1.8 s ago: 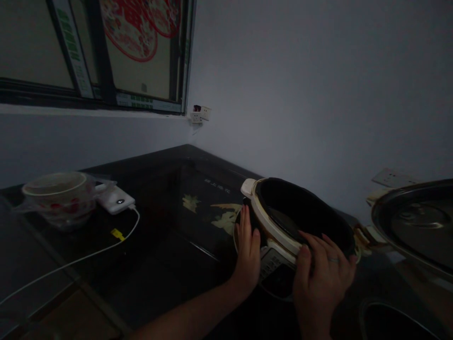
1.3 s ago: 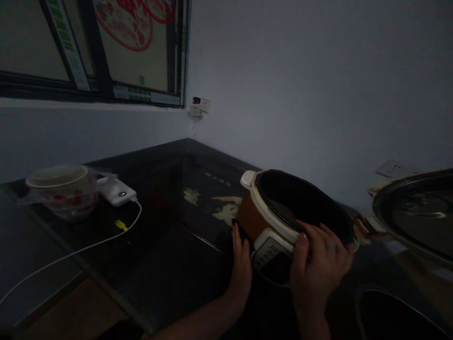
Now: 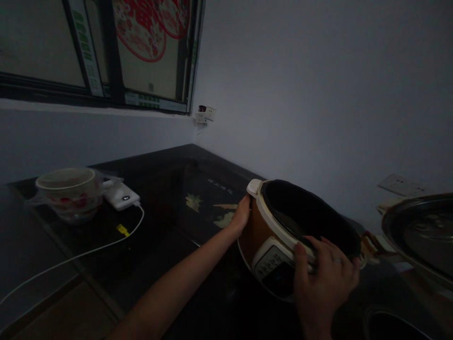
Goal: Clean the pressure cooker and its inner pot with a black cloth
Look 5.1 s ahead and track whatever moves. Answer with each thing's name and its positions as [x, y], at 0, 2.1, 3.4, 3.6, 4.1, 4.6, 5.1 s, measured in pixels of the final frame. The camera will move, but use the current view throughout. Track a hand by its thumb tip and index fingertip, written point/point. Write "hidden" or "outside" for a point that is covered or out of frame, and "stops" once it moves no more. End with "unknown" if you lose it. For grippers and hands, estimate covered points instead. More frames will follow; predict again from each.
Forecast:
black cloth with white edge: hidden [247, 221] hidden hidden hidden [248, 257] [264, 273]
right hand: [298, 246]/[304, 240] [302, 250]/[306, 244] [303, 250]/[307, 243] [303, 250]/[307, 244] [302, 249]/[306, 243] [303, 250]/[306, 242] [305, 253]/[314, 236]

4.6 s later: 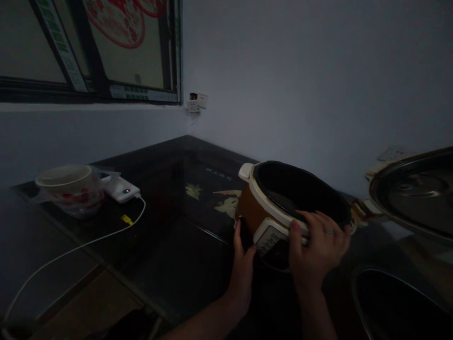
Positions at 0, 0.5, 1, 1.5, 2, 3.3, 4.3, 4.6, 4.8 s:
black cloth with white edge: [246, 234] [260, 246] [259, 233] [262, 228] [259, 219] hidden outside outside outside
white and brown pressure cooker lid: [419, 194] [419, 194] [419, 194] [419, 194] [419, 194] [419, 194] outside [368, 150] [324, 155]
left hand: [254, 243]/[238, 220] [273, 259]/[252, 225] [255, 245]/[259, 218] [258, 244]/[267, 217] [256, 237]/[265, 209] unknown
right hand: [294, 221]/[297, 215] [296, 224]/[304, 208] [303, 241]/[315, 223] [285, 240]/[308, 221] [282, 236]/[300, 217] unknown

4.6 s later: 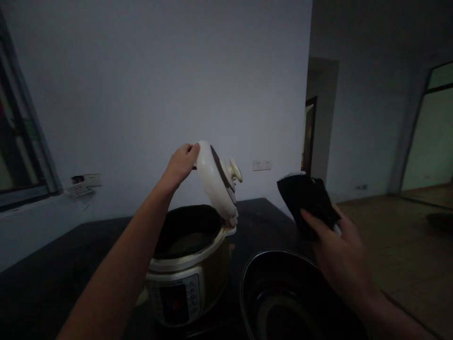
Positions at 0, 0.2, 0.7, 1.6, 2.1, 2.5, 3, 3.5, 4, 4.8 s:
black cloth with white edge: [242, 198] [233, 189] [215, 210] [199, 207] [152, 201] [172, 217] [146, 203] [151, 199] [155, 194] [187, 188]
white and brown pressure cooker lid: [217, 179] [202, 190] [190, 203] [189, 216] [196, 211] [194, 212] [192, 215] [191, 215] [192, 212] [194, 212]
left hand: [202, 145]/[204, 156] [171, 163]/[180, 172] [154, 189]/[164, 193] [145, 208]/[159, 209] [136, 208]/[159, 208] [138, 209]/[160, 210] [152, 210]/[159, 207] stops

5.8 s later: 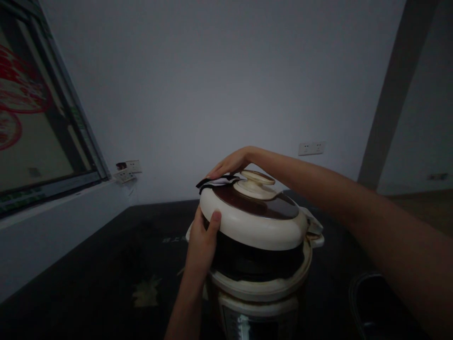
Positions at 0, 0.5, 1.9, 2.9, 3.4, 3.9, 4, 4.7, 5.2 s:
black cloth with white edge: [216, 182] [237, 177] [286, 191] [264, 177] [280, 187] [279, 183] [278, 183] [284, 192] [288, 211]
right hand: [210, 182]/[206, 188] [241, 187]/[244, 190] [288, 192]/[274, 190] [263, 172]/[257, 182] [284, 189]/[271, 184] [279, 179]/[268, 190] [278, 179]/[267, 191] [284, 198]/[273, 189] [300, 228]/[278, 202]

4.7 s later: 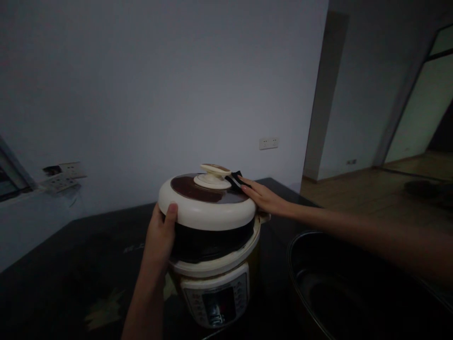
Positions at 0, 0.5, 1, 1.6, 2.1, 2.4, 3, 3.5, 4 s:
black cloth with white edge: [239, 181] [236, 195] [243, 187] [207, 216] [251, 207] [239, 200] [241, 167] [203, 169] [208, 171]
right hand: [238, 186]/[231, 179] [244, 207]/[229, 189] [245, 191]/[236, 186] [213, 252]/[193, 233] [254, 230]/[250, 204] [240, 222]/[229, 194] [246, 165]/[240, 160] [197, 176]/[191, 175] [209, 184]/[199, 179]

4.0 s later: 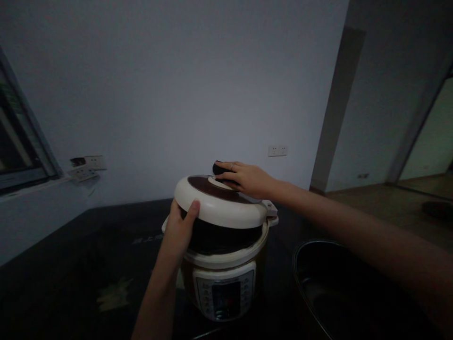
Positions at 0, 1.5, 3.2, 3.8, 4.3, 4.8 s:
black cloth with white edge: [222, 172] [243, 173] hidden hidden hidden hidden
white and brown pressure cooker lid: [221, 199] [221, 198] [221, 199] [224, 194] [248, 172] [286, 159]
left hand: [197, 197]/[191, 191] [197, 198]/[192, 192] [196, 197]/[192, 190] [201, 186]/[197, 184] [249, 133]/[240, 138] [324, 128]/[292, 99]
right hand: [223, 184]/[214, 179] [230, 166]/[230, 167] [276, 221]/[262, 215] [220, 169]/[214, 163] [253, 148]/[247, 139] [297, 143]/[287, 136]

